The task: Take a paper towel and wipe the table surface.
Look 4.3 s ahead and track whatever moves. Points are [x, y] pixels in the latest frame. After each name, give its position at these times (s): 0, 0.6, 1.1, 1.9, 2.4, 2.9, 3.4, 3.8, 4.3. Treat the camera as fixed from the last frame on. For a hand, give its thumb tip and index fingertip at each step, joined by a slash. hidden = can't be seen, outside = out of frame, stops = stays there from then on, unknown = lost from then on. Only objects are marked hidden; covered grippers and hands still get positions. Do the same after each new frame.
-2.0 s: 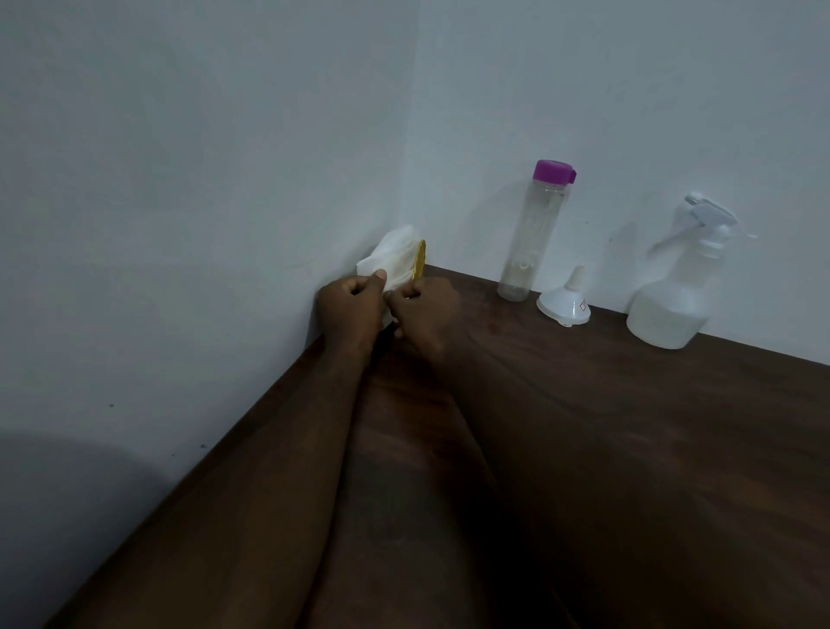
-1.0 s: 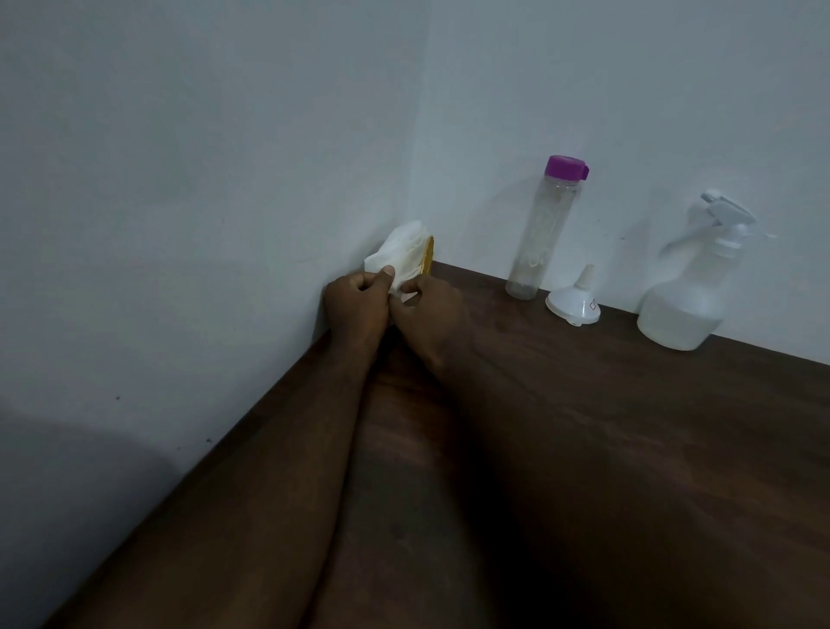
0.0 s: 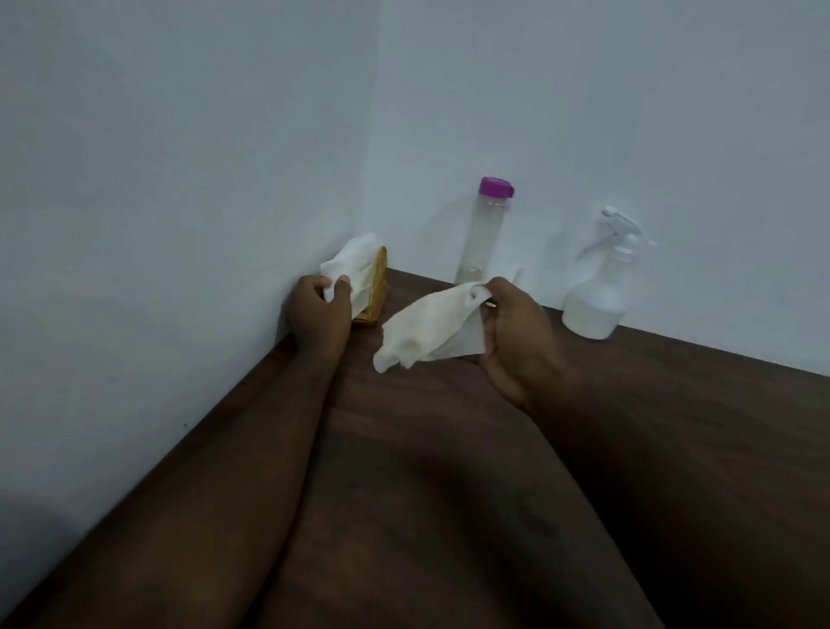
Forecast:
white paper towel: [434, 326] [668, 565] outside outside outside [588, 490] [621, 494] [673, 523] outside
left hand: [344, 279]/[333, 288] [729, 543]/[704, 500] outside/[817, 600] [593, 503]/[584, 502] [505, 439]/[501, 463] [480, 419]/[475, 442] [477, 395]/[495, 427] [515, 423]/[511, 452] [753, 585]/[693, 612]
right hand: [475, 295]/[450, 306] [679, 429]/[669, 481] [812, 506]/[803, 553] [762, 592]/[781, 626] outside/[624, 551] [530, 502]/[541, 448] [578, 493]/[581, 447] [637, 520]/[639, 467] outside/[797, 617]

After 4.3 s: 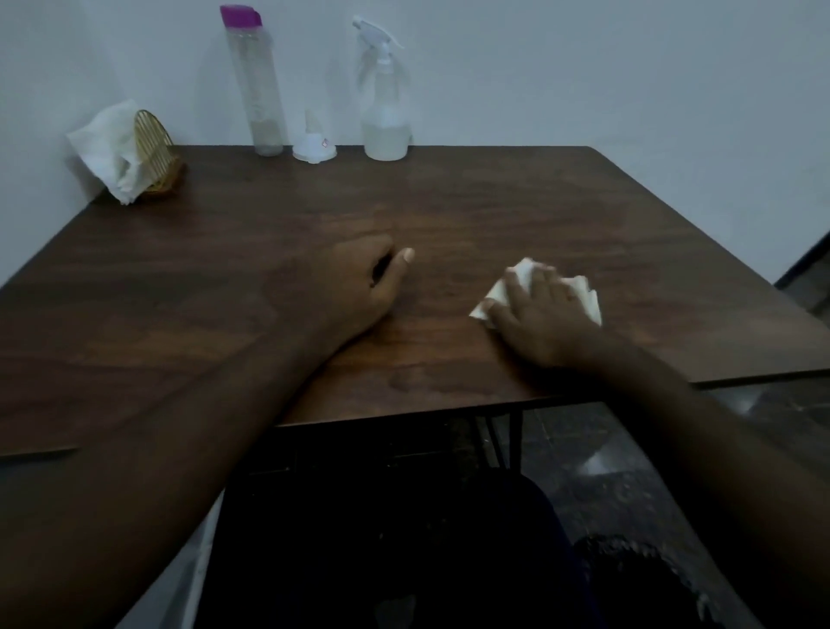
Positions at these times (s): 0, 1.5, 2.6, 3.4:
white paper towel: [538, 296] [707, 304] [551, 238] [456, 223]
left hand: [411, 245]/[385, 277] [525, 223]/[509, 251] [379, 168]/[374, 205] [361, 181]/[362, 208]
right hand: [489, 304]/[494, 283] [660, 288]/[671, 280] [510, 245]/[526, 217] [414, 232]/[415, 205]

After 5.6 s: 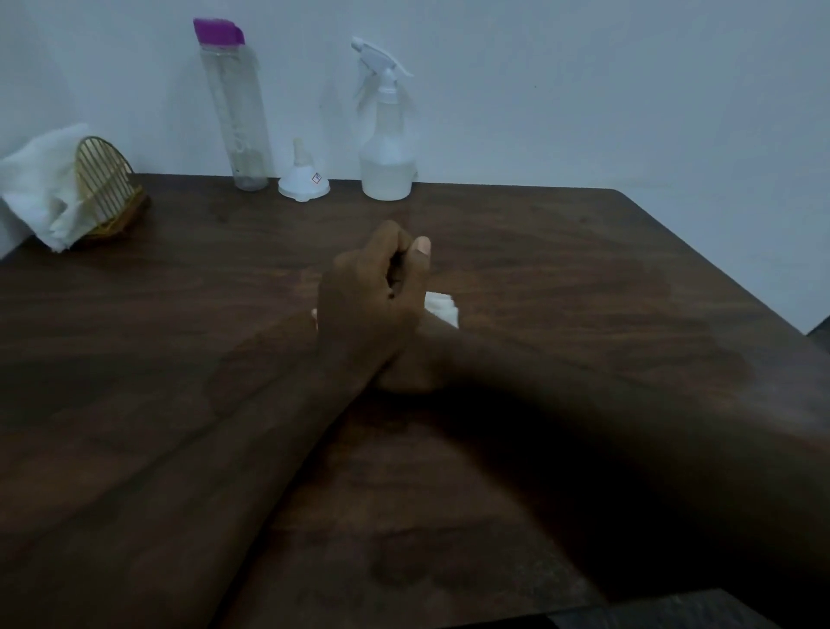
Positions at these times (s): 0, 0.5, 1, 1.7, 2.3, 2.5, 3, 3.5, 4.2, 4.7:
white paper towel: hidden [521, 229] [492, 361] [596, 302] [617, 371] [775, 430] [603, 390] [500, 492] [525, 467] [465, 524]

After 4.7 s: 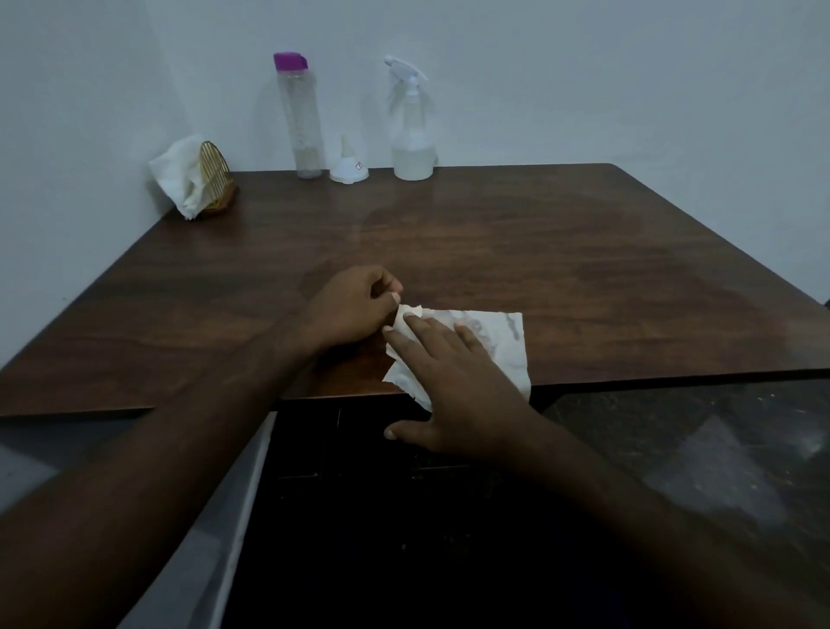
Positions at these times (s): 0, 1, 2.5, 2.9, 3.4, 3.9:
white paper towel: [464, 350] [463, 355] [710, 252] outside outside outside
left hand: [397, 291]/[401, 294] [448, 286]/[438, 289] [584, 218]/[611, 213] [734, 353]/[775, 353] [768, 550]/[773, 532] outside/[699, 625]
right hand: [383, 426]/[383, 318] [439, 315]/[429, 293] [758, 252]/[810, 163] outside outside outside

